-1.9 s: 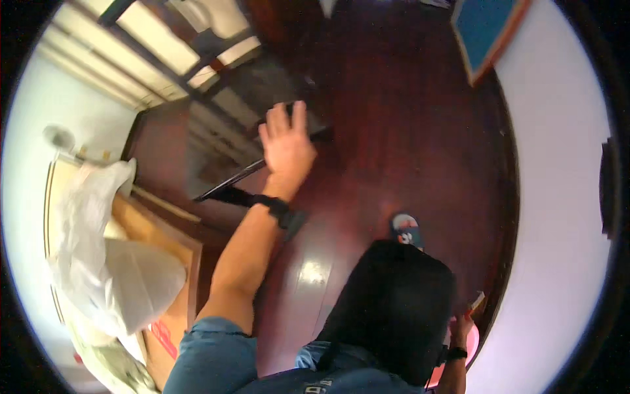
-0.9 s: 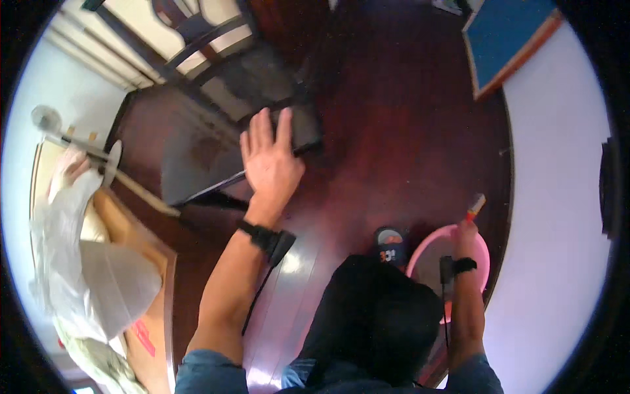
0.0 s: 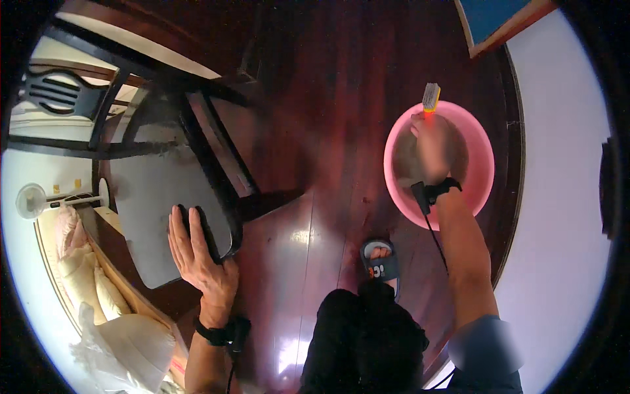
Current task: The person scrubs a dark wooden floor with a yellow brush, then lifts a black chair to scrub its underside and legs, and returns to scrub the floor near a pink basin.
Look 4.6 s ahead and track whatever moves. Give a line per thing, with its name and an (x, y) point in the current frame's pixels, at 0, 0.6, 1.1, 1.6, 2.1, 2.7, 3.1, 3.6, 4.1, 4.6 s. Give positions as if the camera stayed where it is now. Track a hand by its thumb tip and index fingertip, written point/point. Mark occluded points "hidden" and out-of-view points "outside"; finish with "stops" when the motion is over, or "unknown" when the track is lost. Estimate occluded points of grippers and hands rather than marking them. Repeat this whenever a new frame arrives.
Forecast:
pink plastic basin: (439, 165) (447, 162) (447, 162) (447, 162) (447, 162) (445, 156) (442, 147) (455, 115) (466, 108) (473, 101)
yellow scrub brush with red handle: (430, 102) (434, 235) (474, 284) (494, 257) (473, 184) (471, 184) (450, 140) (466, 127) (481, 115) (510, 76)
left hand: (211, 246)/(191, 211) (231, 260)/(201, 212) (248, 261)/(204, 214) (228, 262)/(207, 224) (244, 202)/(232, 151) (373, 162)/(368, 155) (363, 137)/(362, 131) (381, 93)/(377, 90) (401, 74)/(398, 70) (412, 74)/(408, 67)
right hand: (411, 120)/(411, 124) (426, 250)/(419, 255) (472, 300)/(459, 299) (490, 273)/(477, 289) (481, 198)/(480, 208) (472, 197)/(475, 192) (461, 154)/(463, 153) (430, 141)/(430, 136) (486, 135)/(492, 120) (510, 94)/(510, 82)

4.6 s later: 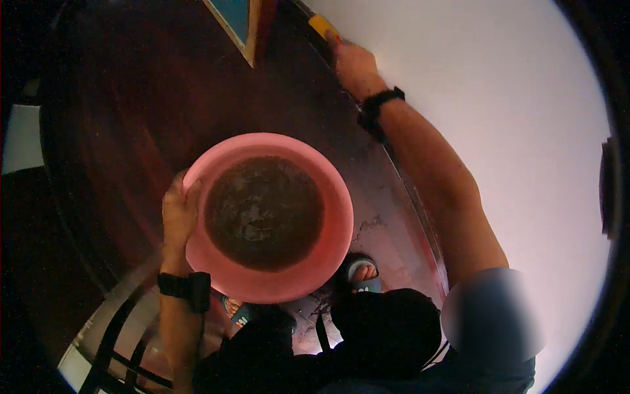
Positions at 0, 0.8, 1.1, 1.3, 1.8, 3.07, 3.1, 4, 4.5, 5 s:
pink plastic basin: (267, 217) (249, 222) (259, 220) (255, 219) (266, 229) (258, 208) (256, 206) (231, 197) stops
yellow scrub brush with red handle: (326, 32) (385, 117) (353, 72) (402, 151) (419, 175) (302, 42) (302, 39) (307, 47) (310, 51) (315, 57)
left hand: (196, 183)/(189, 172) (194, 191)/(186, 181) (188, 189)/(182, 181) (179, 187)/(173, 181) (172, 192)/(167, 187) (176, 192)/(173, 185) (176, 192)/(173, 184) (187, 189)/(180, 185) stops
right hand: (340, 58)/(332, 38) (385, 144)/(382, 118) (372, 123)/(367, 90) (404, 174)/(401, 145) (424, 202)/(421, 175) (314, 76)/(309, 51) (314, 74)/(309, 49) (320, 73)/(313, 55) (324, 73)/(314, 54) (330, 85)/(322, 66)

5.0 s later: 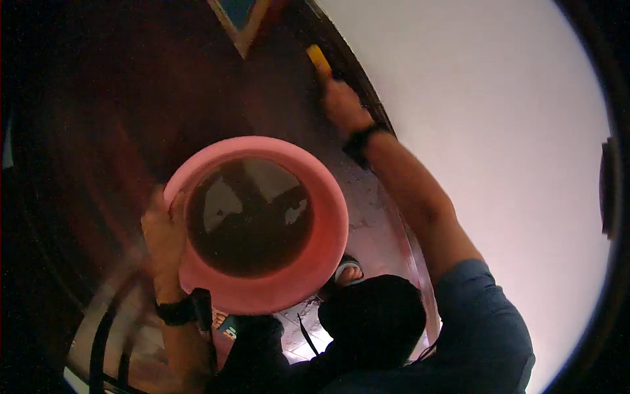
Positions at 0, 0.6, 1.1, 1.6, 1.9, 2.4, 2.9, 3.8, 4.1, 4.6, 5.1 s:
pink plastic basin: (255, 224) (250, 224) (249, 224) (244, 224) (246, 222) (244, 223) (248, 221) (247, 219) (245, 212) (243, 217) (245, 223)
yellow scrub brush with red handle: (320, 63) (323, 79) (338, 100) (351, 129) (353, 124) (355, 129) (366, 152) (331, 181) (255, 207) (310, 218) (336, 87)
left hand: (177, 194)/(168, 191) (170, 196)/(160, 191) (165, 196)/(154, 190) (163, 195)/(152, 188) (163, 190)/(153, 184) (160, 192)/(148, 186) (168, 187)/(155, 180) (174, 181)/(162, 178) (169, 176)/(151, 166) (160, 181)/(147, 177) (161, 190)/(147, 185)
right hand: (331, 94)/(326, 73) (336, 119)/(329, 92) (349, 147)/(342, 114) (360, 165)/(354, 136) (365, 153)/(355, 128) (366, 163)/(357, 139) (371, 171)/(364, 149) (357, 226)/(343, 199) (282, 238)/(262, 216) (338, 241)/(324, 222) (344, 122)/(338, 95)

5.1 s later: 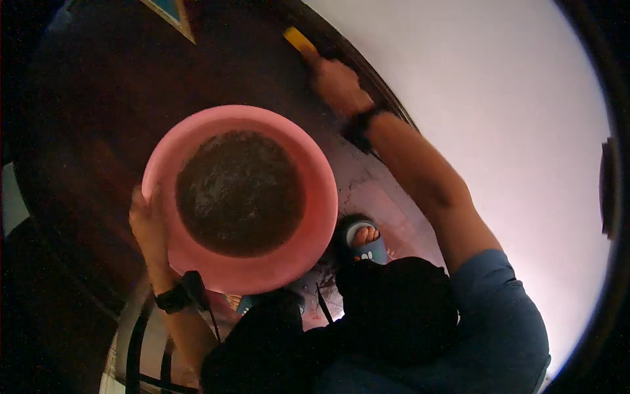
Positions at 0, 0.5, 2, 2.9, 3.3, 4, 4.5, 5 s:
pink plastic basin: (240, 199) (242, 200) (243, 200) (239, 198) (238, 197) (228, 194) (217, 194) (226, 180)
yellow scrub brush with red handle: (303, 45) (280, 31) (332, 76) (367, 113) (372, 123) (366, 111) (367, 118) (378, 108)
left hand: (154, 185)/(144, 185) (157, 190)/(151, 190) (163, 184)/(152, 184) (152, 185)/(145, 185) (154, 182)/(146, 181) (145, 180)/(136, 178) (135, 182)/(127, 183) (141, 161)/(133, 161)
right hand: (321, 77)/(308, 52) (298, 55)/(287, 41) (337, 90)/(325, 67) (368, 130)/(354, 104) (385, 149)/(371, 121) (379, 147)/(367, 119) (377, 159)/(370, 129) (389, 141)/(381, 123)

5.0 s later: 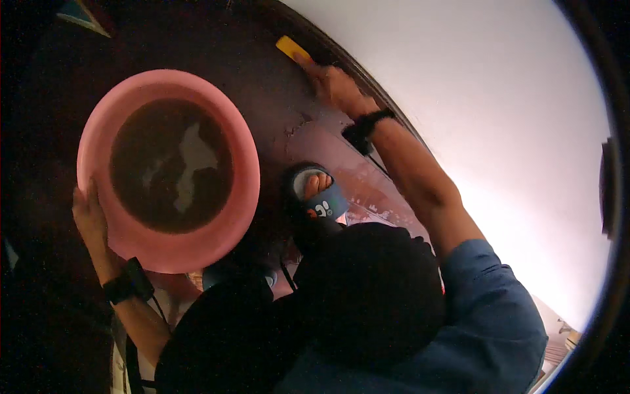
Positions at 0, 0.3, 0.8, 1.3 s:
yellow scrub brush with red handle: (297, 53) (340, 86) (327, 72) (337, 84)
right hand: (317, 83)/(305, 67) (349, 105)/(335, 85) (329, 88)/(321, 72) (338, 99)/(327, 81)

